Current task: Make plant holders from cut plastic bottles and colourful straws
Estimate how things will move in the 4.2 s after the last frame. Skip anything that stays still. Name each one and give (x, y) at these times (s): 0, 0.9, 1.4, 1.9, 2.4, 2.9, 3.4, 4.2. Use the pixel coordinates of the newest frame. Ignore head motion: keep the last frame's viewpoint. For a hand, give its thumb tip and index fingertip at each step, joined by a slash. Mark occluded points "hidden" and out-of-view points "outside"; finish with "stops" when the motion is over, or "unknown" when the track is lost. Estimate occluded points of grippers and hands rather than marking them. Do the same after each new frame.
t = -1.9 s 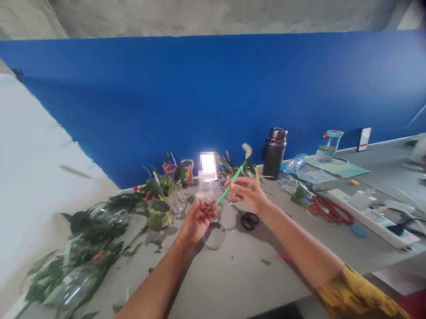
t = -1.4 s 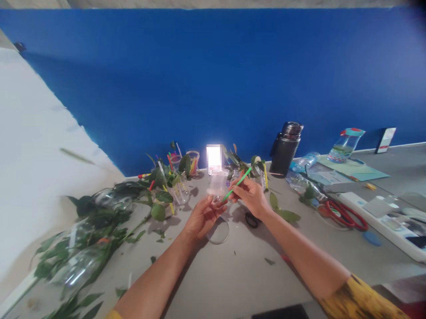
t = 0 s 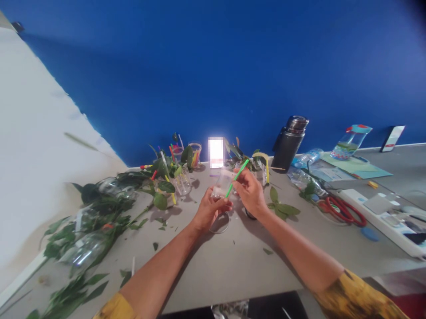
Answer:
left hand: (229, 200)/(222, 188) (229, 200)/(219, 186) (228, 199)/(221, 186) (217, 188)/(224, 186) (214, 185)/(217, 182) (227, 198)/(216, 181) (227, 198)/(214, 183) (225, 197)/(213, 183)
right hand: (234, 182)/(233, 175) (228, 186)/(235, 184) (229, 186)/(235, 190) (232, 182)/(241, 190) (234, 180)/(241, 188) (230, 185)/(240, 192) (229, 185)/(231, 180) (229, 187)/(233, 191)

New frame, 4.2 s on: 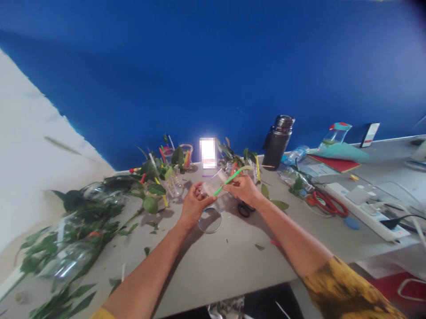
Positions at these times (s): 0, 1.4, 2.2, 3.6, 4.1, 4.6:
clear cut plastic bottle cup: (214, 183) (213, 181) (213, 186) (202, 180) (201, 178) (201, 175)
green straw with a grass plume: (228, 183) (225, 181) (228, 184) (206, 170) stops
left hand: (216, 197)/(205, 184) (215, 195)/(206, 186) (217, 198)/(202, 179) (207, 189)/(201, 182) unknown
right hand: (221, 187)/(225, 191) (223, 181)/(224, 184) (219, 187)/(228, 194) (221, 194)/(219, 196) (211, 184)/(208, 181) (202, 178)/(200, 175)

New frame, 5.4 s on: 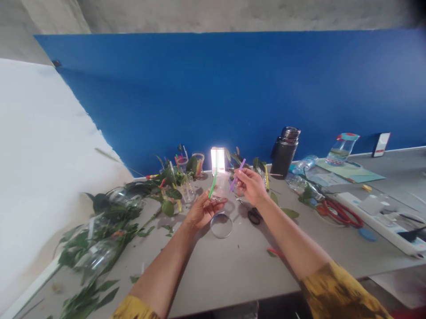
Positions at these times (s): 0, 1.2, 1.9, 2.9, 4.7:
green straw with a grass plume: (214, 182) (222, 177) (223, 177) (223, 182) (225, 178)
purple straw: (238, 175) (230, 184) stops
left hand: (211, 190)/(218, 188) (209, 187)/(212, 197) (221, 195)/(216, 194) (221, 194)/(212, 191) (222, 197)/(218, 192)
right hand: (236, 171)/(236, 175) (229, 180)/(232, 181) (227, 182)/(231, 181) (225, 184)/(229, 191) (227, 183)/(230, 191)

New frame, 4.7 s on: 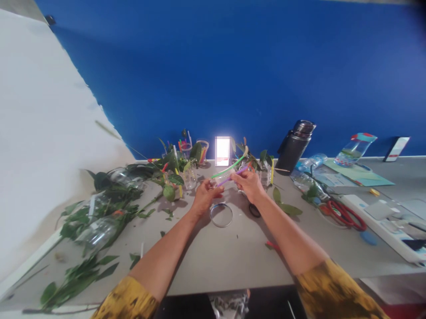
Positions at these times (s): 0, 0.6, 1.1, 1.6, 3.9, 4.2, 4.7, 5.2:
green straw with a grass plume: (229, 168) (227, 169) (230, 169) (229, 169) (214, 168) (214, 168) (218, 170) (232, 169)
purple straw: (234, 175) (233, 176) (235, 176) (233, 175) (216, 169) (216, 170) (220, 169) (233, 171)
left hand: (225, 187)/(220, 181) (221, 183)/(216, 185) (224, 186)/(220, 179) (223, 186)/(219, 182) (218, 184)/(212, 181) (217, 183)/(212, 180) (220, 184)/(218, 181) (229, 186)/(225, 185)

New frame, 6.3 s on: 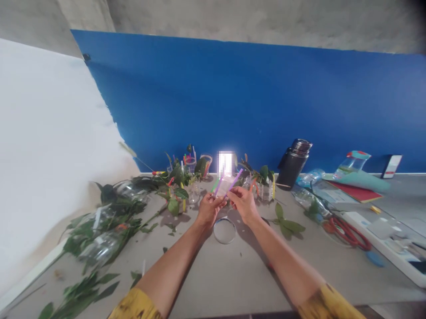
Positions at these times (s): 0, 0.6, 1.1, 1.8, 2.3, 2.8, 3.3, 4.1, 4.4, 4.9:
purple straw: (220, 181) (222, 184) (222, 183) (221, 183) (224, 181) (222, 180) (228, 180) (228, 182) stops
right hand: (227, 191)/(228, 195) (229, 192)/(230, 194) (228, 193)/(229, 197) (226, 197)/(229, 200) (228, 196)/(230, 199) (232, 190)/(234, 193) (237, 187)/(236, 184) (236, 188)/(236, 186) (235, 189)/(235, 187) (234, 192)/(235, 191)

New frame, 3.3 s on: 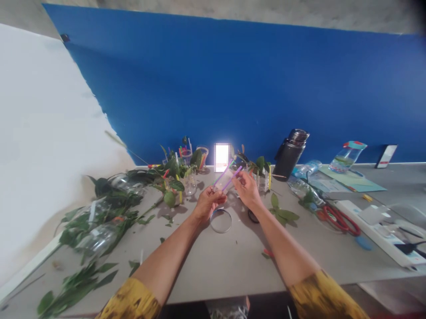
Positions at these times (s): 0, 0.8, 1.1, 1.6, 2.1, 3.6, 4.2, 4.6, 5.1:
green straw with a grass plume: hidden hidden hidden hidden (238, 170) (239, 171) (236, 165) (235, 161) (222, 168)
purple straw: (224, 172) (224, 174) (225, 173) (224, 175) (225, 177) (226, 176) (215, 170) (220, 172) (216, 180)
purple straw: (232, 180) (233, 180) (233, 180) (233, 183) (235, 184) (235, 181) (220, 169) (222, 176) (227, 184)
left hand: (223, 192)/(219, 191) (221, 190)/(217, 193) (223, 191)/(218, 192) (223, 191)/(219, 189) (225, 193)/(222, 190) (221, 191)/(221, 185) (209, 182)/(212, 184) (214, 187)/(223, 187) (213, 184)/(213, 187)
right hand: (233, 179)/(232, 176) (232, 180)/(232, 178) (231, 181)/(231, 179) (230, 183)/(231, 183) (230, 184)/(234, 187) (231, 181)/(234, 188) (233, 180)/(234, 178) (222, 190)/(223, 184) (230, 198)/(221, 190)

